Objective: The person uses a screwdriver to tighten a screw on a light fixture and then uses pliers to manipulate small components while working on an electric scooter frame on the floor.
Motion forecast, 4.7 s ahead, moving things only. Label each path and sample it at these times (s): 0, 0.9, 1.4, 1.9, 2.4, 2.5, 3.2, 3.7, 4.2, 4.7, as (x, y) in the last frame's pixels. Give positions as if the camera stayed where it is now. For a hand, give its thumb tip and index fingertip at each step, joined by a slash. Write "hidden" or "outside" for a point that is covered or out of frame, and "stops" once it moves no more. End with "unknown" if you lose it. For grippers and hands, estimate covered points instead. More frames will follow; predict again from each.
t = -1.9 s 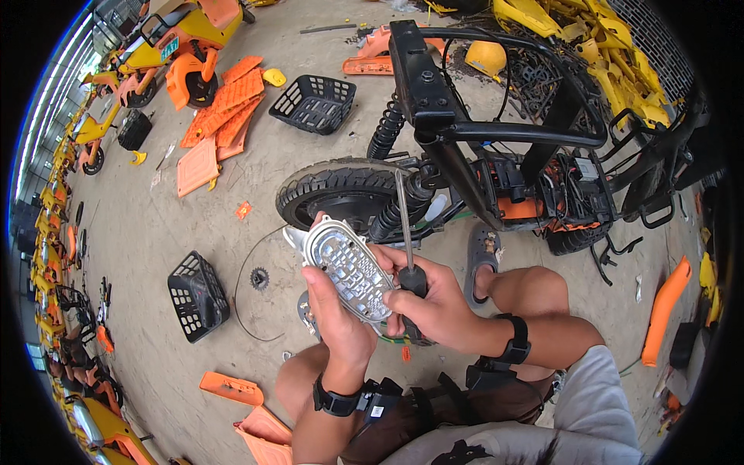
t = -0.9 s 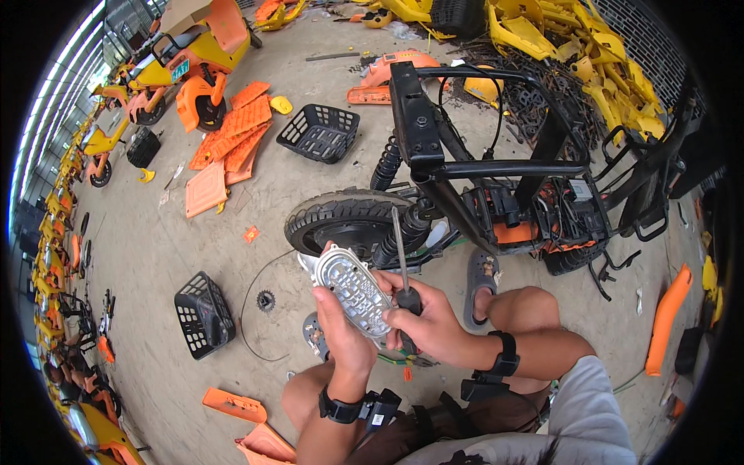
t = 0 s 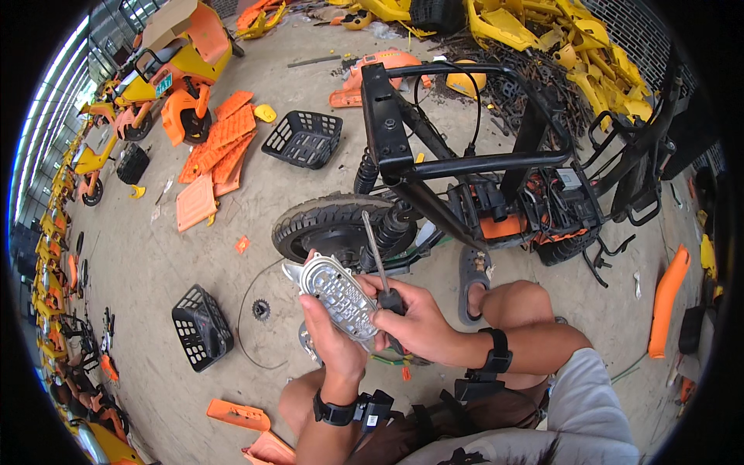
oval chrome light fixture: (341, 299) (341, 297) (337, 298) (335, 300) (333, 302) (335, 301) (330, 300) (330, 302) (334, 316) (344, 313)
screwdriver with black and red handle: (387, 292) (386, 288) (385, 290) (383, 290) (381, 293) (383, 293) (394, 285) (428, 284) (440, 297) (415, 297)
left hand: (296, 298)/(317, 255) (297, 298)/(315, 256) (293, 298)/(306, 256) (292, 298)/(311, 257) (291, 301)/(311, 261) (291, 301)/(310, 260) (280, 295)/(318, 262) (295, 292)/(324, 262) (284, 303)/(329, 265) (301, 302)/(338, 270)
right hand: (371, 316)/(356, 286) (372, 311)/(358, 283) (369, 312)/(355, 281) (366, 312)/(353, 280) (367, 317)/(352, 282) (366, 315)/(351, 281) (378, 303)/(359, 273) (384, 305)/(377, 298) (391, 311)/(381, 305) (385, 317)/(394, 318)

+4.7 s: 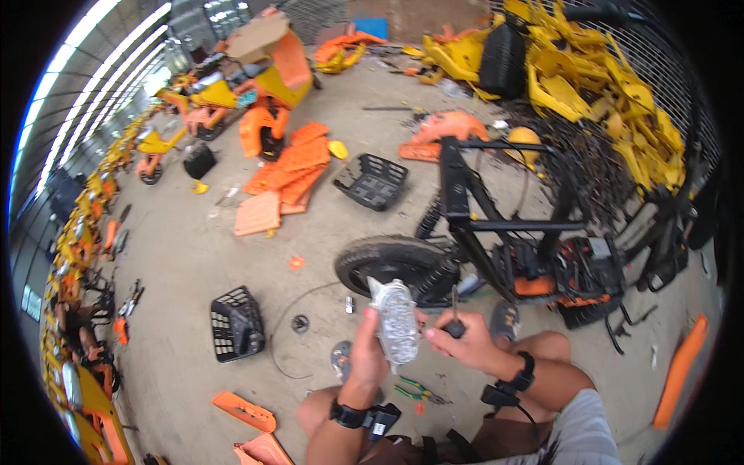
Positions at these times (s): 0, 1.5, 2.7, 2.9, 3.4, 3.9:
oval chrome light fixture: (398, 323) (401, 304) (371, 289) (375, 288) (361, 286) (366, 287)
screwdriver with black and red handle: (455, 322) (441, 310) (440, 309) (449, 302) (419, 335) (420, 335)
left hand: (368, 307)/(400, 290) (401, 313)/(393, 281) (370, 305)/(375, 287) (378, 308)/(380, 286) (367, 304)/(369, 292) (371, 305)/(374, 294)
right hand: (428, 334)/(434, 337) (431, 310)/(424, 299) (436, 324)/(435, 290) (440, 319)/(440, 287) (424, 349)/(413, 323) (423, 349)/(414, 323)

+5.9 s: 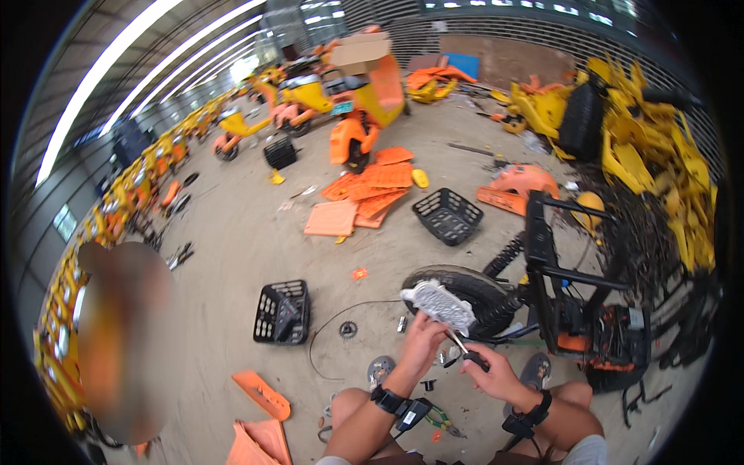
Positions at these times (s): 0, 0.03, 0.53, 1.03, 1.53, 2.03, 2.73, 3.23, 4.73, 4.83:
oval chrome light fixture: (442, 306) (445, 306) (446, 304) (487, 329) (488, 335) (475, 335) stops
screwdriver with black and red handle: (467, 353) (469, 352) (509, 328) (518, 332) (521, 338) (508, 338) stops
left hand: (448, 323)/(449, 305) (451, 321)/(452, 305) (440, 309)/(447, 302) (469, 333)/(480, 317) (474, 341)/(489, 318) (460, 338)/(472, 325) (458, 337)/(471, 321) (463, 336)/(476, 321) stops
right hand: (471, 363)/(469, 346) (472, 362)/(470, 346) (498, 333)/(502, 312) (501, 347)/(502, 332) (502, 353)/(506, 336) (488, 355)/(492, 336) (487, 354)/(491, 337) (491, 351)/(495, 336) (485, 353)/(491, 335) (485, 353)/(491, 335)

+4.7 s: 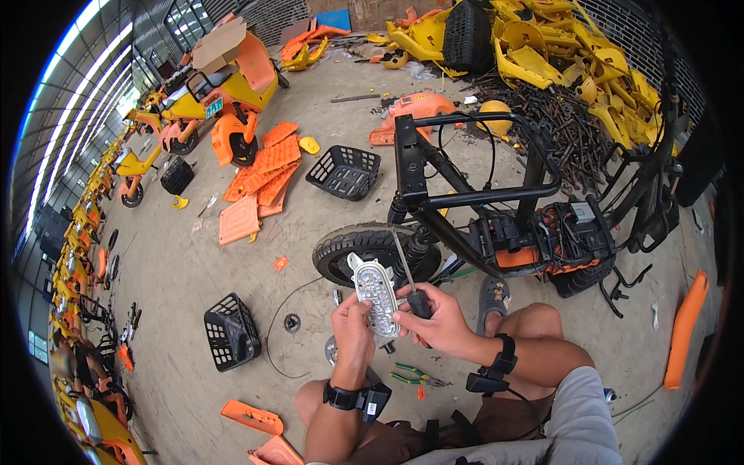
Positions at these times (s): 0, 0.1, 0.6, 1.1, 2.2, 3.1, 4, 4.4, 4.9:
oval chrome light fixture: (377, 300) (376, 299) (376, 299) (377, 297) (381, 286) (369, 294) (381, 280) (389, 278) (402, 274)
screwdriver with black and red handle: (415, 291) (415, 291) (414, 291) (416, 288) (428, 289) (406, 322) (426, 286) (432, 283) (448, 276)
left hand: (367, 304)/(380, 287) (367, 304)/(380, 287) (366, 307)/(378, 289) (368, 308)/(380, 287) (373, 306)/(368, 299) (368, 306)/(366, 301) (353, 308)/(355, 310) (350, 307)/(356, 304) (349, 297)/(357, 303)
right hand: (396, 319)/(397, 295) (396, 319)/(397, 295) (396, 318)/(397, 296) (398, 316)/(400, 294) (406, 308)/(413, 285) (405, 316)/(401, 305) (403, 303)/(414, 283) (407, 300)/(418, 280) (421, 297)/(430, 279)

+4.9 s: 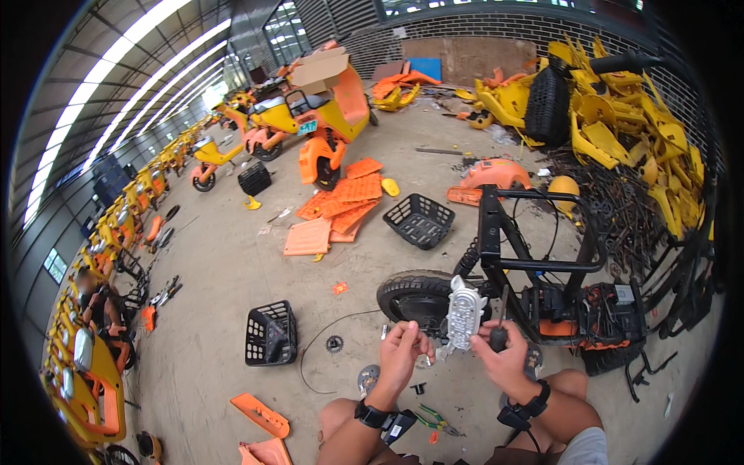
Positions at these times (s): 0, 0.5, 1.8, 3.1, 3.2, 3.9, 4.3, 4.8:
oval chrome light fixture: (463, 319) (483, 309) (492, 445) (439, 433) (429, 427) (425, 426) stops
screwdriver with black and red handle: (500, 328) (520, 320) (533, 434) (501, 433) (563, 413) (554, 370) (559, 371) (555, 353)
left hand: (416, 327)/(420, 334) (427, 332)/(419, 313) (478, 462)/(483, 455) (430, 433)/(442, 435) (416, 423)/(431, 424) (417, 425)/(430, 421) (414, 424)/(424, 420) (412, 424)/(422, 423)
right hand: (473, 340)/(484, 327) (491, 331)/(503, 319) (507, 454)/(512, 437) (494, 446)/(498, 425) (553, 430)/(560, 403) (556, 376)/(551, 380) (557, 379)/(559, 377) (553, 359)/(551, 361)

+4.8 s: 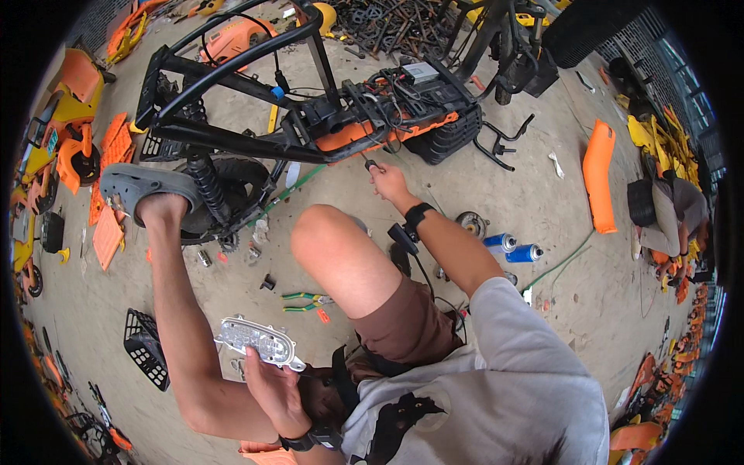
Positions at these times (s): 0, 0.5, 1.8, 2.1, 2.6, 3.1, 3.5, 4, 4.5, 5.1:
oval chrome light fixture: (257, 342) (260, 339) (267, 327) (276, 339) (269, 338) (275, 341) (277, 336) (277, 339) (276, 340) (267, 320)
screwdriver with black and red handle: (369, 163) (370, 170) (390, 189) (396, 152) (357, 105) (361, 109) (362, 115) (365, 116) (367, 129) (372, 298)
left hand: (245, 348)/(258, 336) (246, 344)/(259, 336) (254, 332)/(264, 322) (258, 342)/(276, 328) (257, 343)/(267, 332) (263, 343)/(275, 330) (263, 340)/(278, 330) (261, 343)/(275, 333) (266, 345)/(280, 337) (253, 327)/(260, 304)
right hand: (369, 170)/(371, 173) (363, 177)/(376, 173) (384, 198)/(389, 194) (408, 173)/(399, 153) (374, 124)/(374, 120) (370, 128)/(369, 124) (374, 134)/(370, 127) (380, 133)/(379, 127) (388, 138)/(378, 125) (404, 307)/(385, 284)

